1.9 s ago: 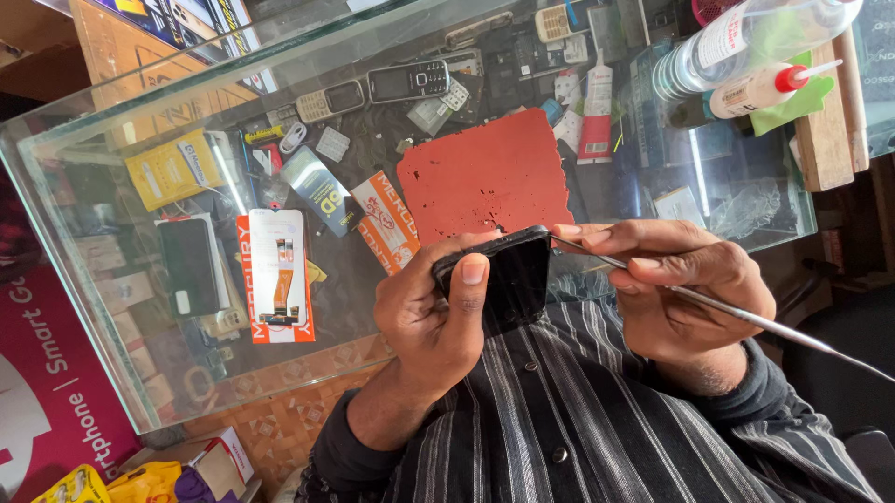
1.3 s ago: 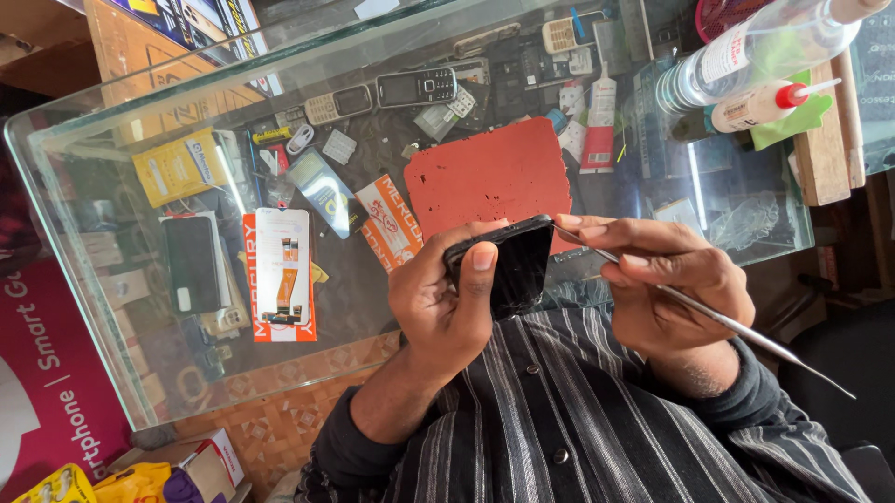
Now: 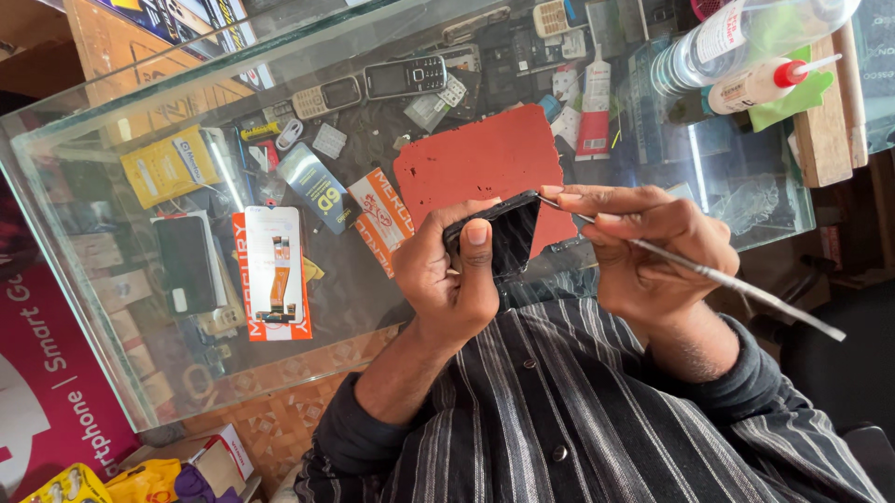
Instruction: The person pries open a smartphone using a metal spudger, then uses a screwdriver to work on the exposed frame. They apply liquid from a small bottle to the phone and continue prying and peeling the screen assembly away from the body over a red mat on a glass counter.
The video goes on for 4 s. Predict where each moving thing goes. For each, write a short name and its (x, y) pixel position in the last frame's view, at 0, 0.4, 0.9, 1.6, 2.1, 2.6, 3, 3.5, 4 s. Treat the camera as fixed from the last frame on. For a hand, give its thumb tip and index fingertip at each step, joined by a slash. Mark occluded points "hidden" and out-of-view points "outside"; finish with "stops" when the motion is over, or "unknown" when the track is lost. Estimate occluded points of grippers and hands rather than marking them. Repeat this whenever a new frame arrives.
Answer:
black smartphone body: (499, 235) (491, 210) (488, 204) (487, 213) (488, 195) (477, 193) (483, 194) (473, 195) (446, 200)
phone screen assembly with orange flex cable: (508, 242) (498, 217) (492, 213) (491, 222) (492, 200) (477, 196) (483, 197) (473, 198) (450, 204)
long metal spudger: (691, 265) (665, 217) (640, 225) (640, 192) (628, 176) (616, 210) (614, 240) (618, 149) (555, 180)
left hand: (481, 218)/(487, 204) (475, 194)/(483, 186) (468, 182)/(477, 184) (471, 194)/(479, 191) (526, 212)/(480, 178) (508, 189)/(467, 169) (513, 189)/(474, 168) (499, 193)/(459, 172) (446, 159)/(407, 163)
right hand: (589, 216)/(610, 218) (575, 195)/(589, 194) (554, 196)/(570, 197) (558, 199)/(572, 197) (552, 184)/(561, 179) (554, 188)/(568, 189) (528, 188)/(530, 197) (529, 173)/(537, 165) (477, 185)/(479, 178)

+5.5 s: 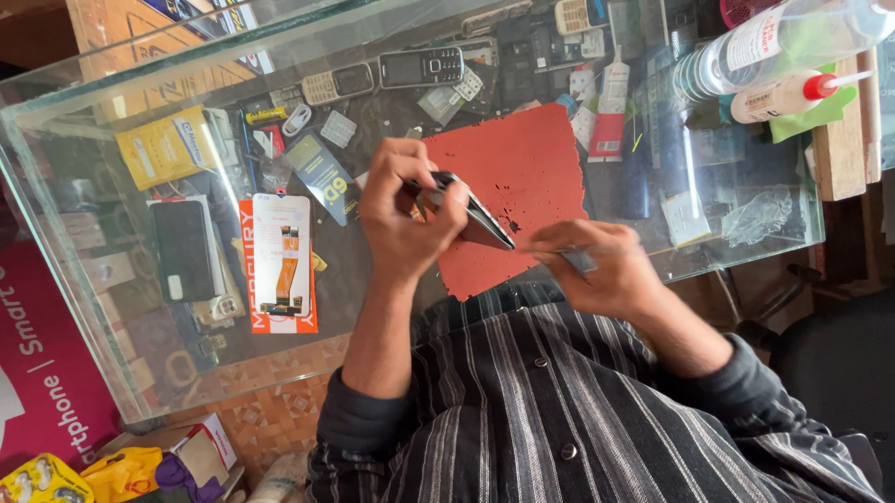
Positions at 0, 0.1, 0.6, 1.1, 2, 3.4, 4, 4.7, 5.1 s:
black smartphone body: (467, 210) (478, 221) (516, 247) (513, 257) (479, 214) (437, 221) (449, 207) (449, 241) (433, 251)
phone screen assembly with orange flex cable: (473, 207) (483, 218) (519, 245) (519, 256) (480, 202) (441, 217) (456, 188) (462, 193) (510, 185)
long metal spudger: (576, 256) (679, 232) (634, 246) (600, 187) (595, 170) (518, 222) (584, 229) (494, 245) (506, 249)
left hand: (458, 187)/(428, 183) (486, 208)/(455, 204) (560, 265)/(496, 210) (525, 290)/(492, 224) (432, 198)/(456, 178) (423, 189)/(402, 185) (426, 177)/(417, 156) (454, 249)/(438, 192) (427, 261)/(382, 221)
right hand: (547, 256)/(543, 245) (582, 246)/(591, 230) (545, 233)/(541, 228) (530, 219)/(535, 208) (545, 176)/(557, 178) (474, 217)/(487, 219) (513, 220)/(529, 222) (494, 235)/(502, 220) (509, 222)/(523, 214)

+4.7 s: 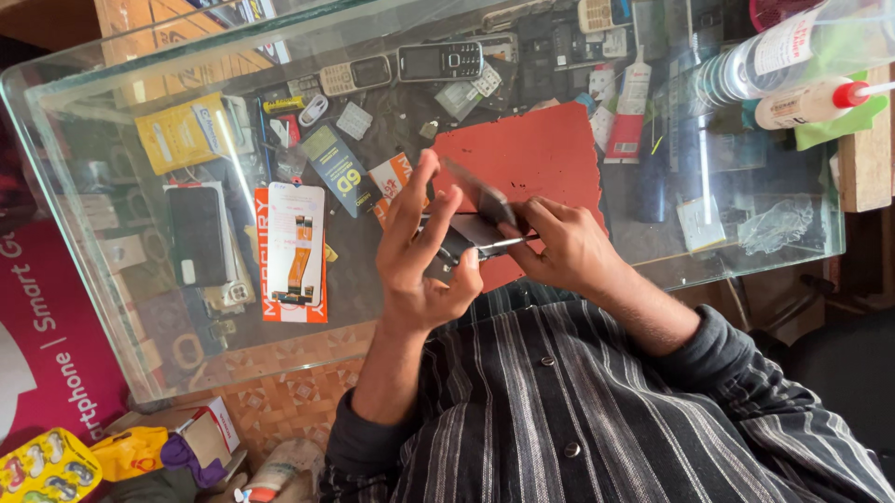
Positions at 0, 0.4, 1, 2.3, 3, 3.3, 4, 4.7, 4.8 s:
black smartphone body: (463, 238) (445, 247) (434, 245) (456, 230) (467, 209) (467, 204) (478, 203) (484, 270) (489, 282)
phone screen assembly with orange flex cable: (477, 190) (524, 184) (573, 173) (635, 104) (626, 100) stops
long metal spudger: (506, 243) (518, 247) (591, 178) (654, 76) (695, 72) stops
blue electric screwdriver: (653, 190) (653, 190) (653, 190) (653, 190) (653, 190) (653, 190) (731, 358) (595, 281) (598, 283)
left hand: (467, 246)/(454, 188) (438, 257)/(396, 214) (403, 251)/(367, 236) (426, 212)/(408, 169) (437, 166)/(438, 149) (438, 159)/(440, 144) (462, 171)/(451, 154) (482, 218)/(476, 212) (488, 232)/(481, 230)
right hand: (506, 233)/(515, 218) (521, 221)/(536, 213) (558, 193)/(558, 191) (632, 123)/(659, 119) (669, 339)/(661, 338) (619, 194)/(674, 159) (704, 349)/(701, 314) (584, 302)/(580, 246) (592, 305)/(583, 247)

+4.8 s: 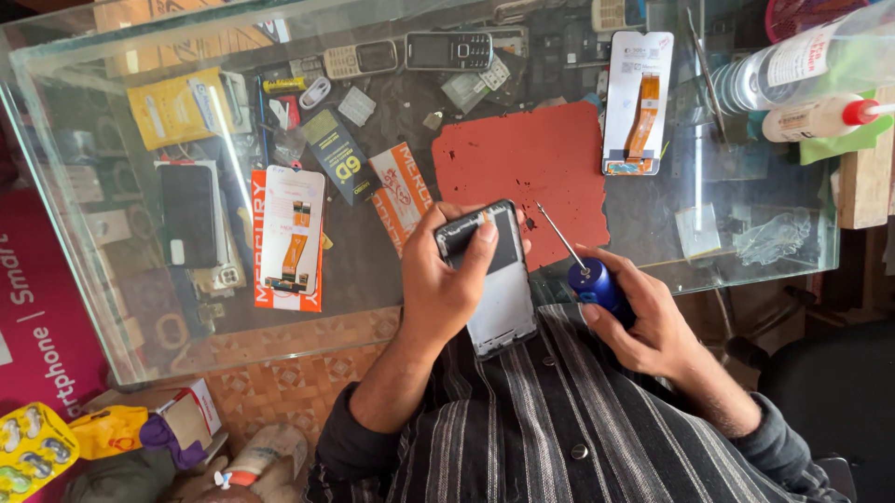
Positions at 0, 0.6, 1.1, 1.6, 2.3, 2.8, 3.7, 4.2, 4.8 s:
black smartphone body: (488, 279) (496, 278) (497, 282) (498, 284) (502, 289) (502, 289) (473, 246) (475, 200) (404, 186)
blue electric screwdriver: (597, 286) (610, 276) (612, 260) (619, 254) (620, 249) (627, 252) (617, 267) (580, 268) (566, 269)
left hand: (491, 229)/(483, 227) (501, 231)/(491, 216) (503, 233)/(493, 221) (506, 235)/(493, 228) (513, 240)/(500, 232) (512, 242)/(499, 234) (461, 202)/(441, 169) (436, 189)/(429, 151) (328, 243)/(380, 125)
right hand: (588, 308)/(583, 249) (602, 295)/(610, 229) (610, 274)/(618, 220) (620, 264)/(623, 214) (624, 259)/(624, 212) (624, 263)/(631, 216) (608, 283)/(618, 230) (584, 263)/(554, 225) (556, 290)/(557, 226)

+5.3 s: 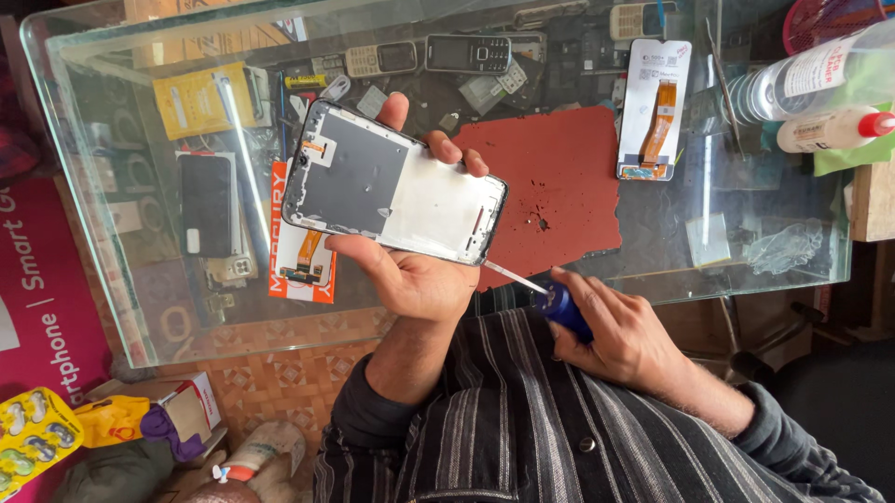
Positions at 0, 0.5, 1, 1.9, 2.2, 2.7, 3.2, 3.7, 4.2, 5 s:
black smartphone body: (394, 184) (387, 190) (373, 254) (373, 260) (391, 244) (399, 221) (404, 211) (414, 213) (403, 216) (429, 222)
blue electric screwdriver: (564, 307) (564, 310) (559, 306) (558, 306) (565, 294) (571, 289) (569, 292) (568, 292) (573, 302) (570, 300)
left hand: (325, 249)/(357, 133) (318, 258)/(344, 144) (333, 348)/(331, 194) (330, 355)/(326, 201) (332, 330)/(366, 191) (325, 284)/(368, 172) (325, 249)/(385, 149) (337, 240)/(404, 150) (322, 247)/(382, 155) (351, 236)/(426, 155)
right hand: (559, 326)/(564, 266) (557, 324)/(563, 270) (552, 324)/(559, 267) (551, 326)/(560, 267) (555, 313)/(569, 252) (558, 306)/(578, 247) (559, 308)/(574, 250) (558, 309)/(574, 252) (564, 320)/(576, 263) (561, 318)/(577, 263)

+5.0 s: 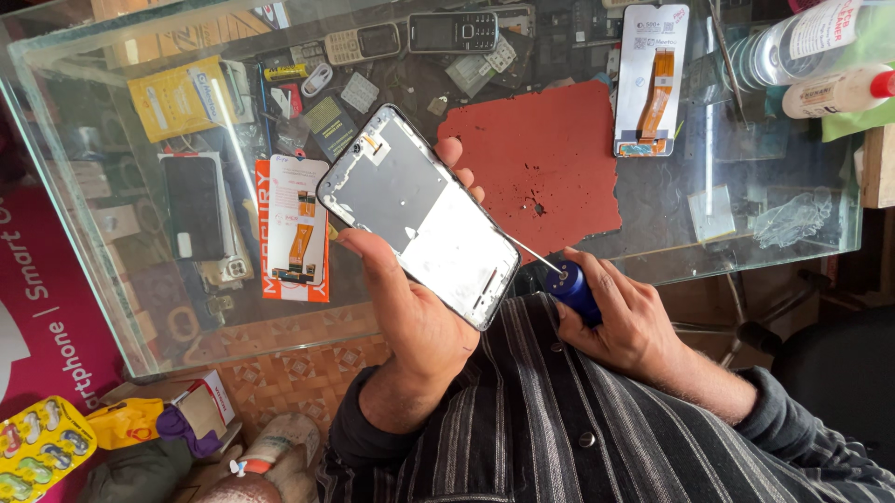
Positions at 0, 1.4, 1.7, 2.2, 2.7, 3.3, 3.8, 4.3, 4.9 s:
black smartphone body: (418, 217) (471, 227) (479, 229) (491, 233) (506, 240) (492, 236) (453, 195) (428, 189) (412, 205)
blue electric screwdriver: (571, 285) (573, 276) (574, 272) (577, 263) (589, 240) (620, 208) (611, 246) (587, 269) (577, 285)
left hand: (336, 237)/(411, 146) (414, 226)/(467, 160) (424, 230)/(480, 167) (446, 230)/(495, 166) (466, 223)/(517, 181) (434, 187)/(516, 166) (379, 164)/(458, 125) (351, 186)/(420, 117) (325, 221)/(400, 145)
right hand: (562, 304)/(577, 247) (561, 294)/(575, 233) (560, 291)/(575, 230) (564, 280)/(580, 218) (574, 257)/(594, 198) (603, 233)/(614, 167) (623, 274)/(592, 181) (585, 285)/(578, 230) (572, 309)/(577, 250)

